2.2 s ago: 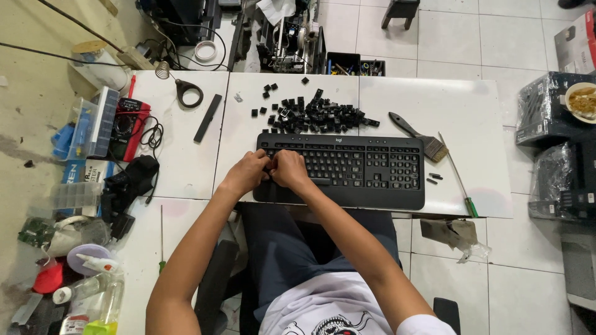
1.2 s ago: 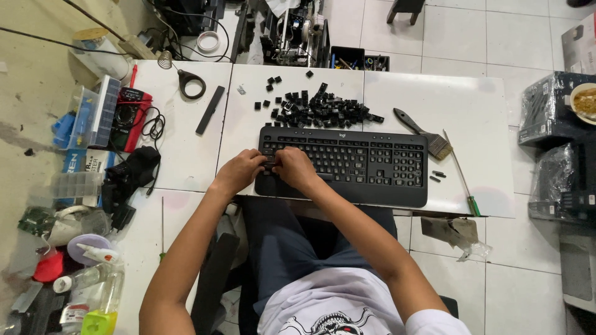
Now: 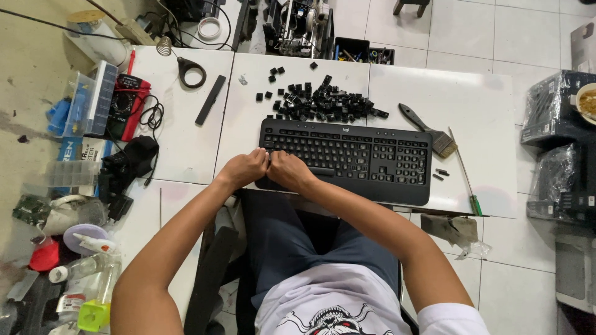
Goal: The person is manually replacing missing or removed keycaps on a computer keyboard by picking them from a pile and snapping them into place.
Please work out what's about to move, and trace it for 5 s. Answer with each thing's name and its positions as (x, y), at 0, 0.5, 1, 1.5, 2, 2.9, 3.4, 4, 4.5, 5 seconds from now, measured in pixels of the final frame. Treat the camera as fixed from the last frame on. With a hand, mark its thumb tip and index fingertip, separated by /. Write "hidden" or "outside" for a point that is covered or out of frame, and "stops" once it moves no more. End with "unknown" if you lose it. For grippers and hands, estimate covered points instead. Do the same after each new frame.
right hand: (277, 163)/(277, 162) (277, 163)/(279, 163) (277, 162)/(275, 158) (274, 164)/(273, 157) (276, 166)/(275, 157) (266, 175)/(268, 161) (270, 177)/(269, 161) (275, 174)/(273, 159) (280, 165)/(278, 148) (294, 115)/(290, 108)

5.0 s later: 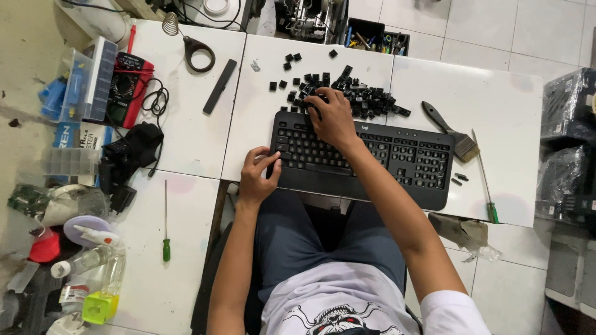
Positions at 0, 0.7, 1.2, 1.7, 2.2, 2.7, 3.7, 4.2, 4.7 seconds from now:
small black keycap: hidden hidden (310, 98) (294, 101) (275, 106) (301, 155) (305, 187) (302, 165) (299, 163)
left hand: (280, 161)/(280, 152) (286, 168)/(287, 153) (282, 166)/(281, 148) (274, 158)/(272, 145) (269, 155)/(267, 143) (272, 161)/(270, 145) (302, 188)/(298, 184) (277, 172)/(276, 165) (296, 173)/(296, 163)
right hand: (310, 107)/(306, 100) (304, 102)/(301, 102) (306, 99)/(304, 97) (283, 91)/(277, 87) (280, 104)/(276, 93) (308, 152)/(304, 147) (300, 195)/(299, 179) (305, 172)/(301, 161) (302, 168)/(302, 162)

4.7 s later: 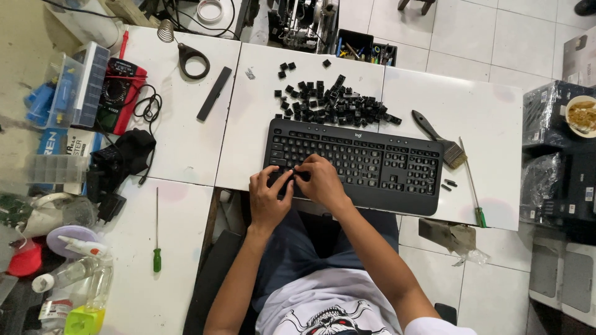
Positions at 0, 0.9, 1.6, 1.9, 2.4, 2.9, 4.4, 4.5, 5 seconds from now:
small black keycap: hidden hidden hidden hidden hidden (296, 160) (309, 150) stops
right hand: (297, 177)/(297, 170) (298, 177)/(298, 174) (299, 111)/(300, 107) (299, 113)/(302, 112) (304, 116)/(304, 111) (298, 168)/(295, 155) (310, 154)/(307, 147) stops

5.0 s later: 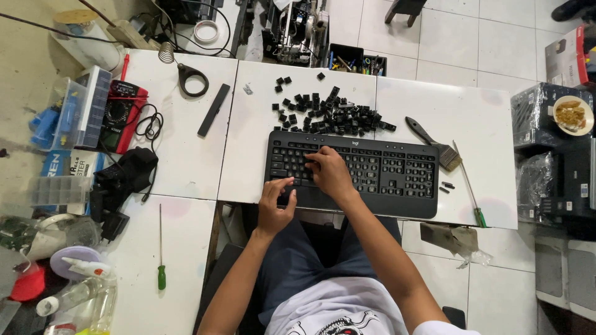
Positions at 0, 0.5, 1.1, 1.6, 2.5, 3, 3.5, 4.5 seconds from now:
left hand: (293, 191)/(294, 178) (282, 185)/(281, 173) (269, 178)/(265, 169) (274, 180)/(272, 168) stops

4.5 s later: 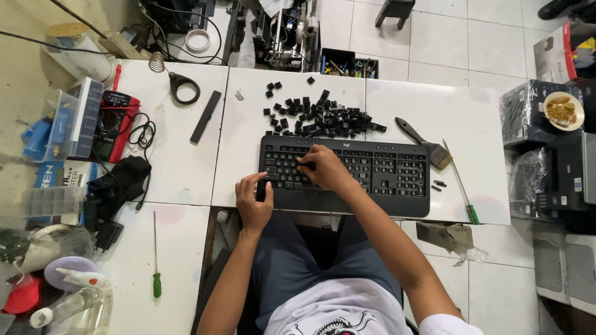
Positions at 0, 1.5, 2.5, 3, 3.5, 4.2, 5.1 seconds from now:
small black keycap: hidden hidden hidden (288, 125) (285, 126) (285, 138) (287, 190)
left hand: (268, 183)/(267, 174) (269, 183)/(267, 174) (269, 184)/(267, 174) (269, 184)/(267, 174) (269, 183)/(268, 173) (269, 183)/(268, 174) (288, 191)/(286, 184)
right hand: (301, 167)/(301, 164) (302, 167)/(302, 165) (301, 175)/(300, 164) (291, 128)/(286, 123) (285, 128)/(284, 125) (292, 139)/(284, 134) (291, 195)/(287, 187)

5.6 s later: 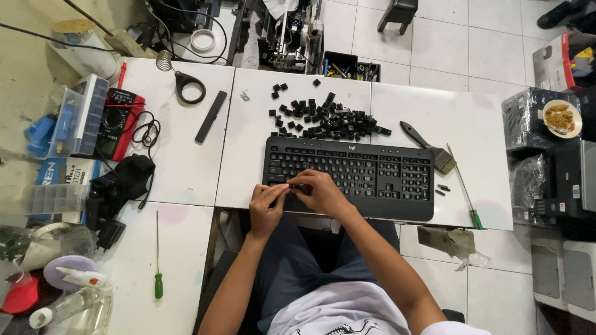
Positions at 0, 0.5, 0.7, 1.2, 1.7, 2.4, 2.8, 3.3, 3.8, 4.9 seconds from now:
small black keycap: (292, 186) (302, 152) (301, 151) (303, 151) (304, 152) (304, 154) (304, 155) (302, 153) stops
right hand: (294, 192)/(289, 182) (303, 155)/(301, 148) (303, 154)/(300, 147) (304, 153)/(301, 147) (305, 154)/(302, 149) (304, 159)/(304, 155) (302, 163)/(302, 150) (300, 150)/(302, 152) stops

